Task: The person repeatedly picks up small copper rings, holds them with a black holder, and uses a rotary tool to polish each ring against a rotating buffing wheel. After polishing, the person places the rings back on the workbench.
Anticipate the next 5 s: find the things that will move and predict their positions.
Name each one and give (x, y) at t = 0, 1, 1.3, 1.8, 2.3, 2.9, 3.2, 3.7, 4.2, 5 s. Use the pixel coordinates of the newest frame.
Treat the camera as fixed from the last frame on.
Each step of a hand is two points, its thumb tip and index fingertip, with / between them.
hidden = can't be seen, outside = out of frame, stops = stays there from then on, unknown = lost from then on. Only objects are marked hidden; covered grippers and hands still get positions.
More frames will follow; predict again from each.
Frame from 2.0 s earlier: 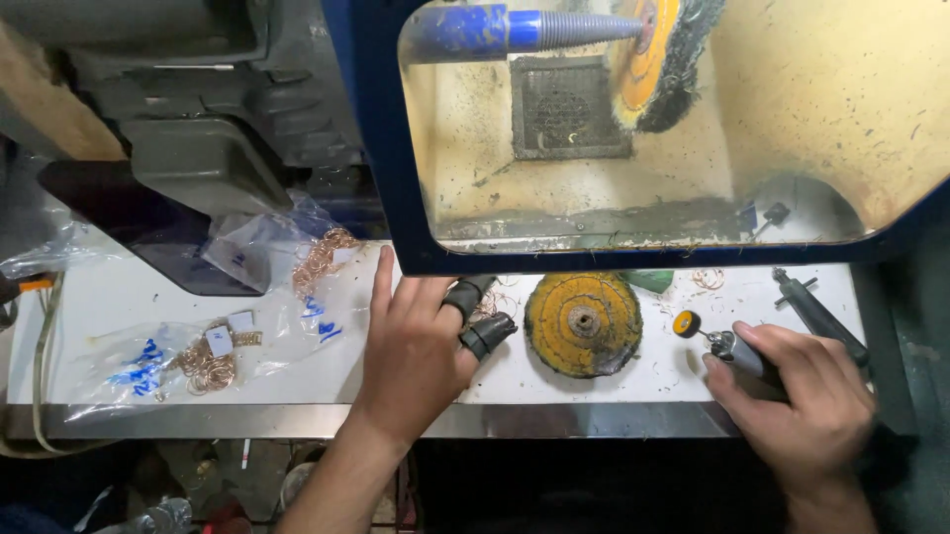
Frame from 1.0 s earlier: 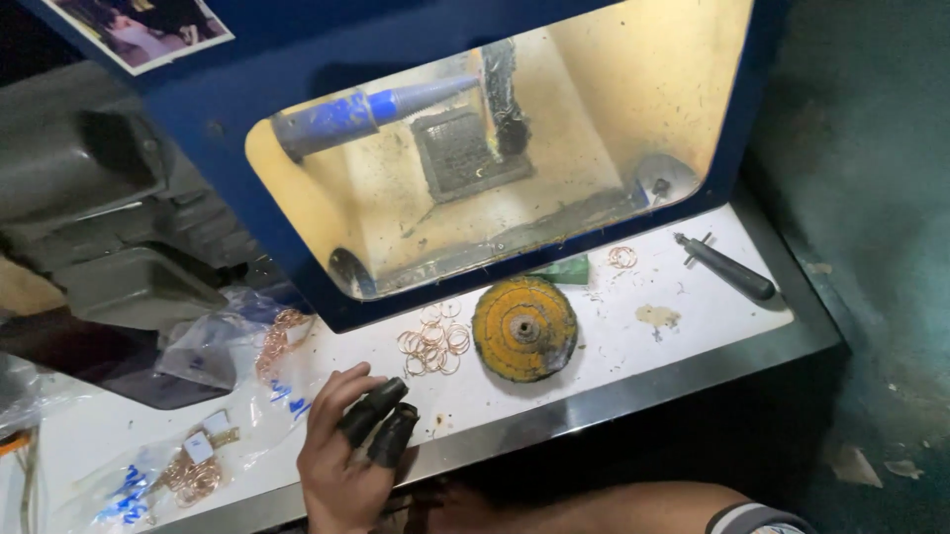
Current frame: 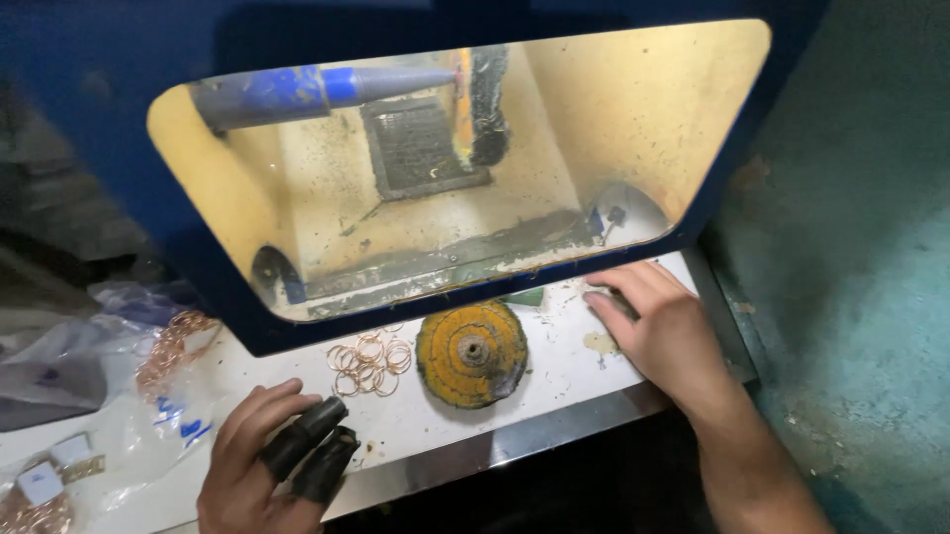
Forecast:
small bunch of copper rings: (557, 307) (514, 371) (510, 364) (502, 383) stops
single copper ring: hidden (550, 310) (550, 310) (550, 310) (550, 310) (559, 312) (558, 340) (517, 332) (516, 348) (511, 364)
left hand: (347, 445)/(324, 409) (475, 443)/(444, 390) (468, 419)/(471, 358) (496, 406)/(490, 368) (490, 405)/(488, 364) (505, 408)/(487, 374) (482, 415)/(481, 388) (486, 413)/(481, 384) (498, 409)/(483, 378) (487, 410)/(480, 385)
right hand: (589, 298)/(592, 280) (514, 383)/(515, 355) (513, 372)/(519, 346) (508, 389)/(530, 368) (504, 393)/(527, 374) (568, 321)/(564, 298) (549, 337)/(552, 326) (519, 339)/(517, 322) (526, 345)/(515, 329) (517, 363)/(507, 345)

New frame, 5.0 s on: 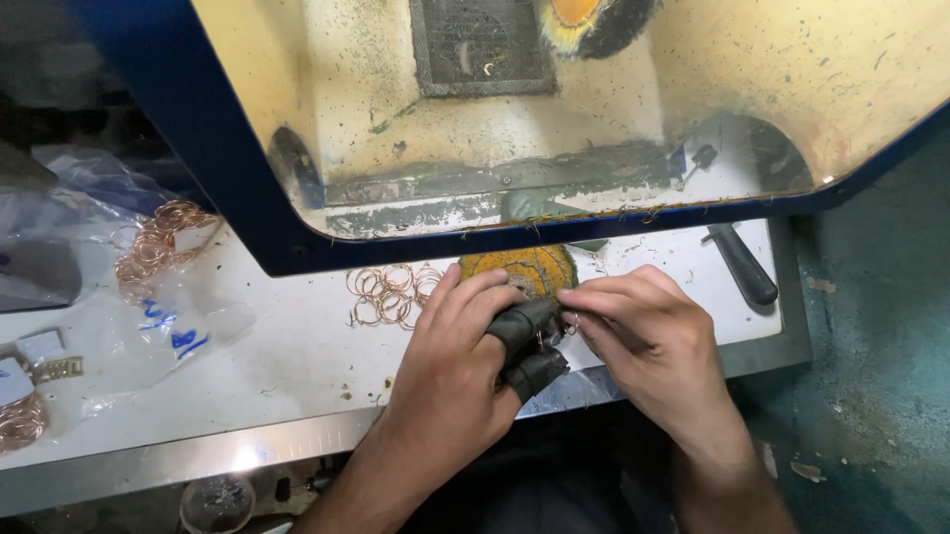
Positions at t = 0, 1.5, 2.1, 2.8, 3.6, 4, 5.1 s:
single copper ring: (568, 320) (551, 333) (550, 337) (548, 335) hidden hidden hidden
left hand: (523, 363)/(518, 335) (532, 356)/(533, 316) (537, 355)/(540, 318) (546, 354)/(526, 315) (545, 353)/(529, 316) (551, 356)/(538, 312) (510, 369)/(515, 342)
right hand: (568, 318)/(561, 296) (546, 326)/(588, 315) (537, 326)/(595, 300) (538, 335)/(591, 301) (537, 324)/(583, 313) (540, 328)/(585, 314) (545, 340)/(575, 329)

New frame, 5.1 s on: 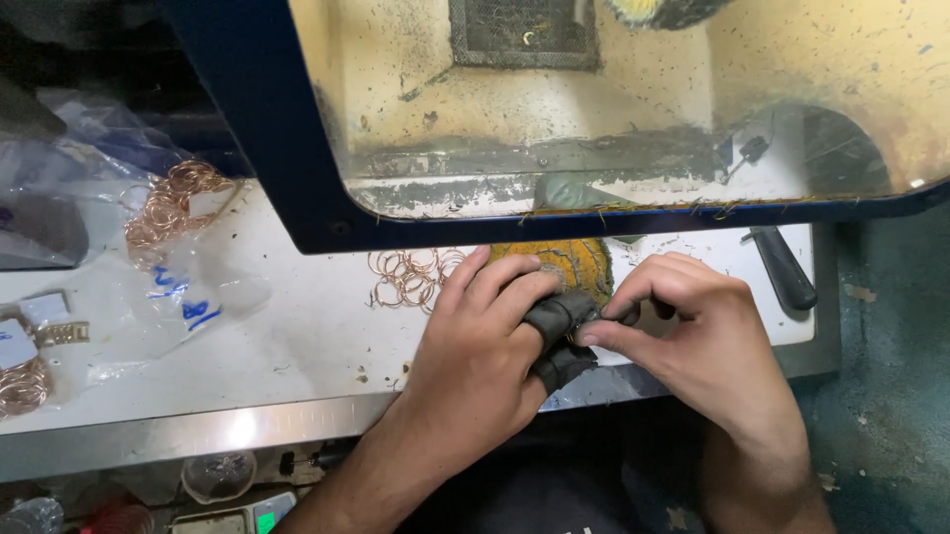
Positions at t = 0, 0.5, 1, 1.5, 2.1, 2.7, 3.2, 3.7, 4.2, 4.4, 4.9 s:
grey rotary tool with small yellow buff: hidden hidden hidden (689, 383) (682, 289) (697, 314) (653, 343) (649, 341) stops
small bunch of copper rings: (576, 335) (575, 338) (577, 345) (598, 326) (620, 307) (586, 337) stops
left hand: (538, 361)/(544, 334) (548, 368)/(542, 340) (589, 369)/(581, 320) (565, 393)/(584, 337) (572, 331)/(590, 310) (585, 359)/(570, 332) (530, 350)/(550, 343) (548, 344)/(556, 336) (544, 353)/(556, 335) (543, 356)/(559, 331) (550, 353)/(570, 321)
right hand: (577, 334)/(610, 325) outside (435, 508)/(423, 473) (670, 414)/(708, 368) (661, 305)/(698, 263) (680, 328)/(708, 295) (618, 346)/(644, 316) stops

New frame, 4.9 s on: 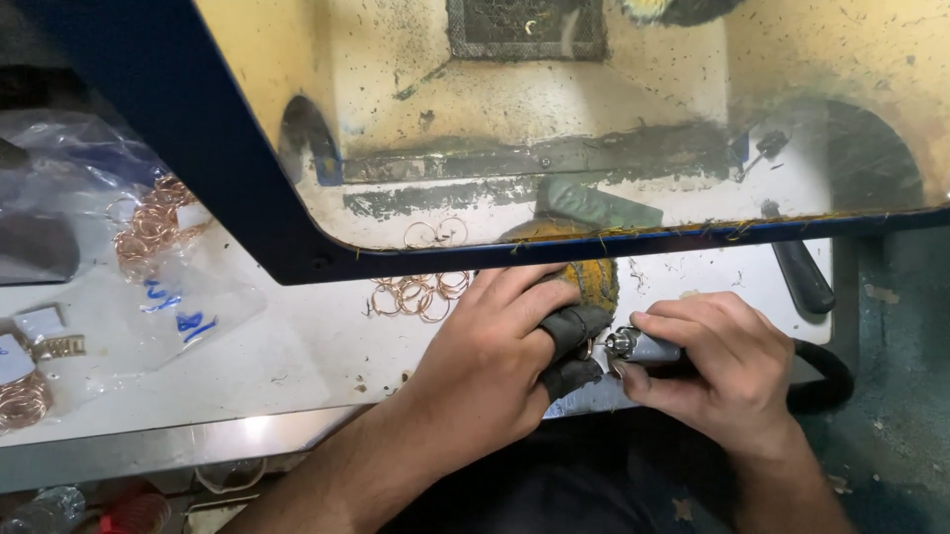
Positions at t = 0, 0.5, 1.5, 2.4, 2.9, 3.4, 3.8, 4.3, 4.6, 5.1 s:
left hand: (549, 360)/(570, 328) (529, 369)/(556, 341) (580, 358)/(582, 321) (596, 361)/(588, 317) (583, 359)/(584, 316) (597, 363)/(588, 317) (589, 359)/(580, 320) (595, 362)/(583, 318) (590, 361)/(581, 318) (575, 359)/(578, 312)

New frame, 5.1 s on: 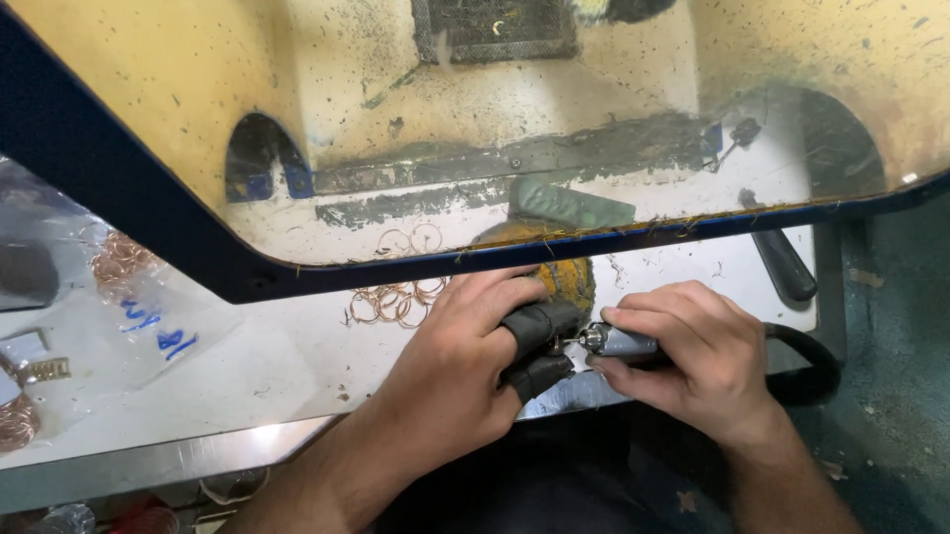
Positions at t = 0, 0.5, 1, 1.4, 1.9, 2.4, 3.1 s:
grey rotary tool with small yellow buff: (620, 341) (622, 342) (624, 342) (623, 344) (621, 339) (622, 342) (689, 340)
left hand: (549, 359)/(550, 311) (541, 358)/(550, 313) (554, 359)/(550, 316) (553, 360)/(546, 320) (552, 359)/(551, 319) (556, 358)/(552, 319) (504, 367)/(516, 357)
right hand: (590, 356)/(612, 313) (595, 356)/(612, 313) (593, 357)/(614, 314) (594, 356)/(614, 315) (591, 353)/(613, 313) (592, 354)/(614, 314) (643, 355)/(685, 314)

